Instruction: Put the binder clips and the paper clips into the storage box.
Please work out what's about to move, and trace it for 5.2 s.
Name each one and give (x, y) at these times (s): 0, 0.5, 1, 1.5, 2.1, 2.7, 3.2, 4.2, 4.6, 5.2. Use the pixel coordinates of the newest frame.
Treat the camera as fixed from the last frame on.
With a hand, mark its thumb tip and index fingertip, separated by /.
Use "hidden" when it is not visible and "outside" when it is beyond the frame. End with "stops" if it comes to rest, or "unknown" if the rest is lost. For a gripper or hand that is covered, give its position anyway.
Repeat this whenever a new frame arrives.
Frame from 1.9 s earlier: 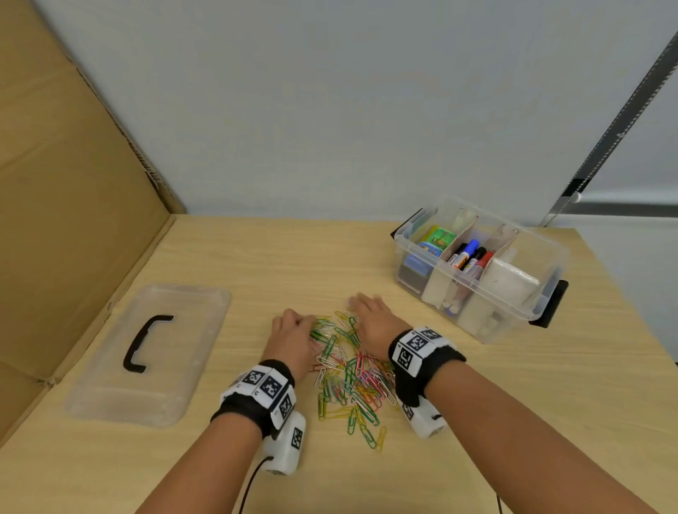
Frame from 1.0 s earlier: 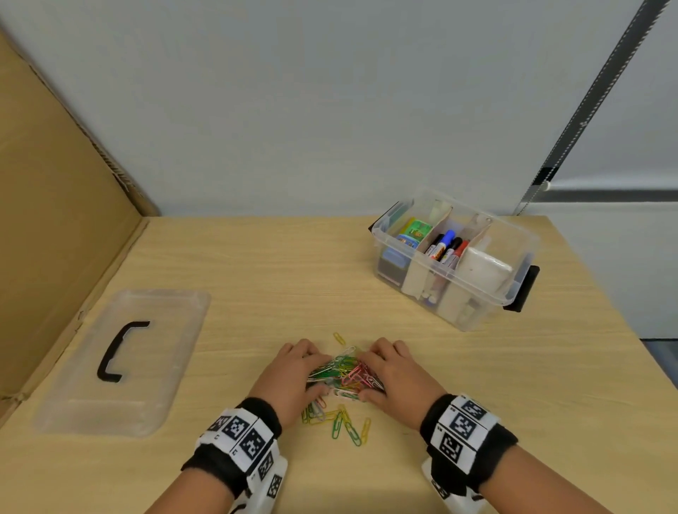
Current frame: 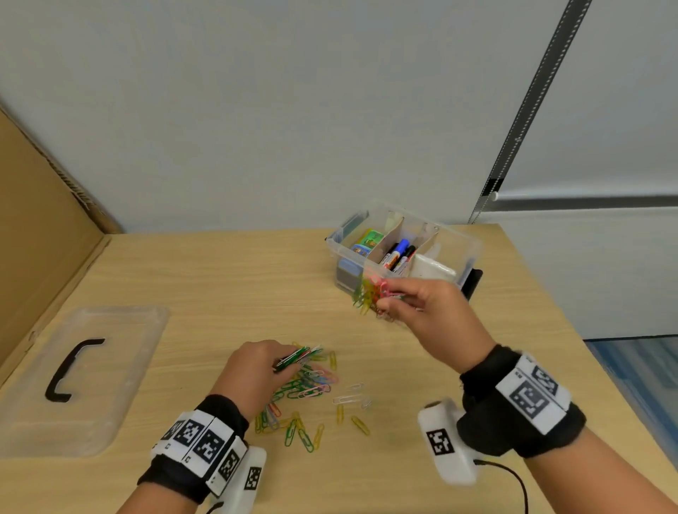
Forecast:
bunch of pink and yellow paper clips: (373, 294) (416, 270) hidden hidden hidden hidden hidden hidden hidden hidden
bunch of green and white paper clips: (297, 357) (304, 358) (303, 359) (444, 273) hidden hidden hidden hidden hidden hidden
bunch of green paper clips: hidden hidden hidden hidden hidden hidden hidden (330, 347) (420, 246) hidden
left hand: (300, 362)/(306, 349) (310, 361)/(312, 350) (311, 366)/(315, 354) (432, 274)/(424, 274) (436, 283)/(423, 288) (297, 362)/(298, 340) (282, 429)/(282, 371) (278, 368)/(283, 365) (282, 361)/(284, 355) (282, 373)/(286, 368)
right hand: (380, 304)/(370, 283) (427, 272)/(415, 268) (444, 255)/(434, 253) (461, 281)/(466, 257) (465, 284)/(465, 259) (414, 304)/(418, 276) (309, 439)/(315, 359) (337, 357)/(326, 348) (425, 256)/(418, 243) (422, 269)/(408, 275)

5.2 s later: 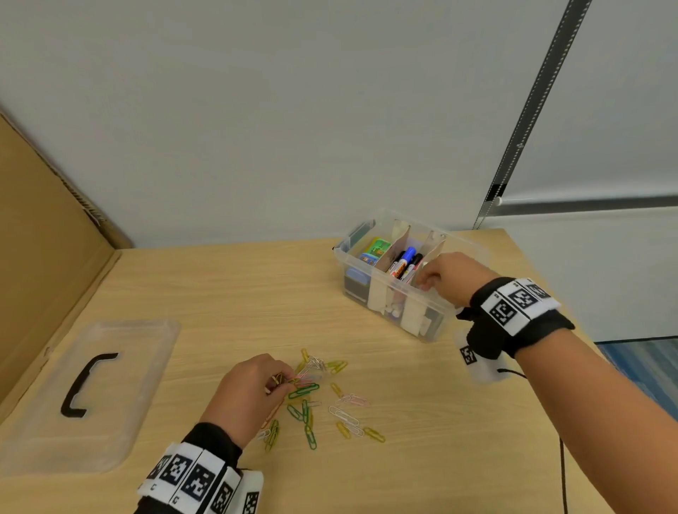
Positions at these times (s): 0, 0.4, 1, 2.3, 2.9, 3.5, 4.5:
pile of colored paper clips: (316, 401) (316, 401) (316, 401) (312, 402) (311, 392) (343, 416) (343, 416)
small bunch of mixed paper clips: (278, 382) (379, 305) hidden hidden hidden hidden hidden
bunch of yellow and green paper clips: hidden hidden hidden hidden hidden (288, 369) (302, 370)
left hand: (294, 384)/(298, 379) (394, 309)/(392, 306) (442, 292)/(437, 289) (306, 416)/(295, 367) (300, 390)/(308, 381) (294, 365)/(300, 357) (309, 375)/(313, 366)
right hand: (430, 277)/(416, 283) (464, 283)/(463, 261) (471, 287)/(463, 262) (327, 394)/(317, 363) (324, 388)/(317, 380) (354, 350)/(349, 348) (446, 262)/(438, 267)

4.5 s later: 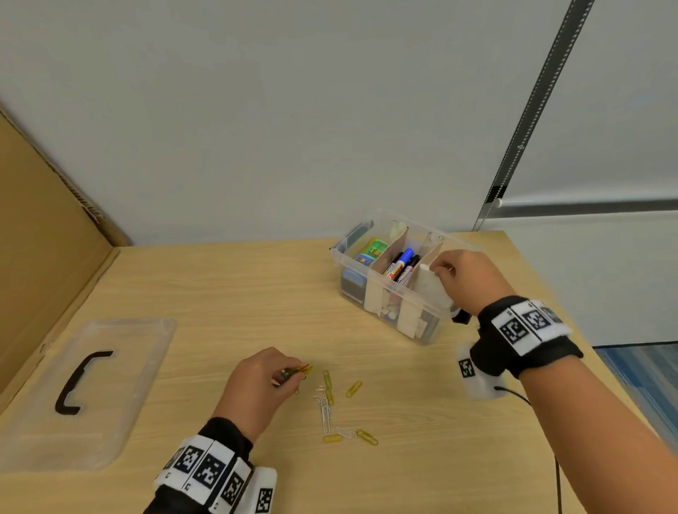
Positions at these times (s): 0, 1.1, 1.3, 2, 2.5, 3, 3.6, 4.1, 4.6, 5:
bunch of white paper clips: hidden hidden hidden hidden hidden hidden hidden (325, 397) (305, 390) (283, 401)
left hand: (303, 376)/(306, 368) (438, 282)/(447, 279) (340, 304)/(352, 298) (293, 366)/(298, 365) (292, 358)/(294, 365) (280, 387)/(289, 399) (344, 411)/(318, 401) (323, 402)/(322, 392) (302, 379)/(314, 381) (281, 390)/(282, 377)
right hand: (442, 265)/(435, 269) (466, 291)/(464, 268) (455, 294)/(459, 266) (359, 392)/(359, 391) (355, 364)/(350, 375) (318, 381)/(319, 380) (360, 359)/(362, 373) (366, 423)/(370, 421) (350, 392)/(354, 407) (347, 415)/(343, 411)

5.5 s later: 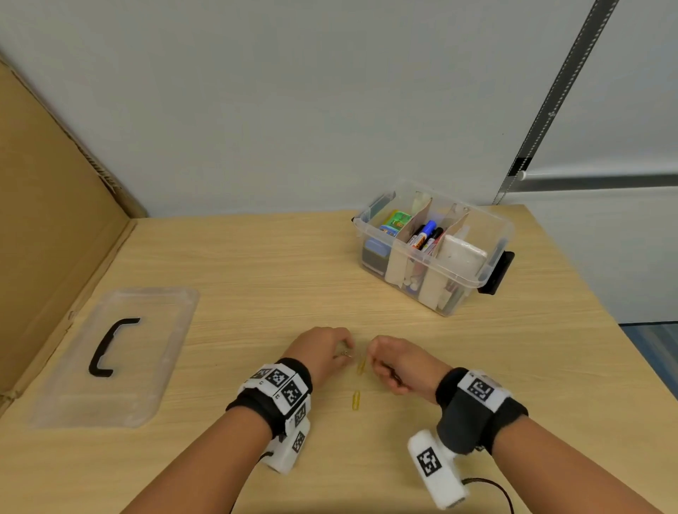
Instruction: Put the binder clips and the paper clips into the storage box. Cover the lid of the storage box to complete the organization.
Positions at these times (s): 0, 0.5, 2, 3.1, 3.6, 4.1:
left hand: (352, 354)/(353, 343) (347, 360)/(344, 360) (320, 334)/(317, 338) (445, 266)/(443, 266) (467, 268)/(465, 263) (471, 249)/(463, 251)
right hand: (371, 351)/(369, 362) (358, 388)/(361, 387) (442, 263)/(443, 266) (490, 247)/(508, 227) stops

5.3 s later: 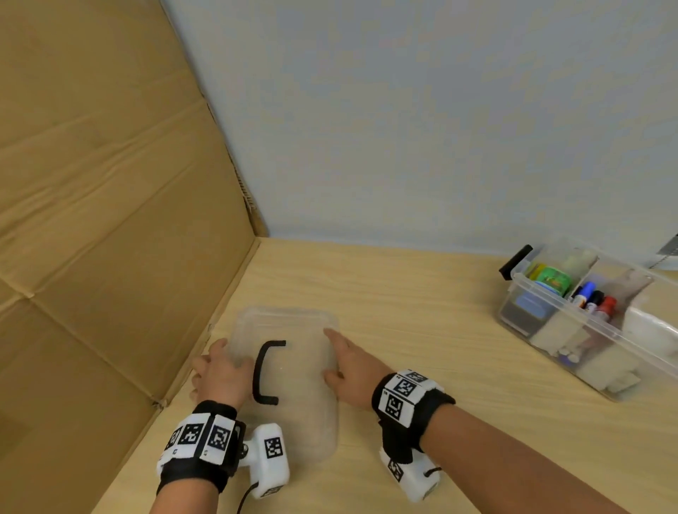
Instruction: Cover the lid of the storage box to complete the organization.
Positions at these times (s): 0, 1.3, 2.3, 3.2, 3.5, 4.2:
clear plastic lid with black handle: (284, 379) (635, 308) (566, 307) (569, 306) stops
clear storage box with stationery: (593, 320) (593, 320) (537, 332) (541, 331) stops
left hand: (247, 360)/(228, 340) (577, 257)/(542, 230) (496, 282)/(475, 272) (542, 306)/(476, 279) (525, 294)/(477, 277) (560, 306)/(482, 262)
right hand: (322, 371)/(326, 327) outside (646, 305)/(646, 278) (602, 311)/(643, 281) (602, 313)/(642, 282) (589, 303)/(638, 286)

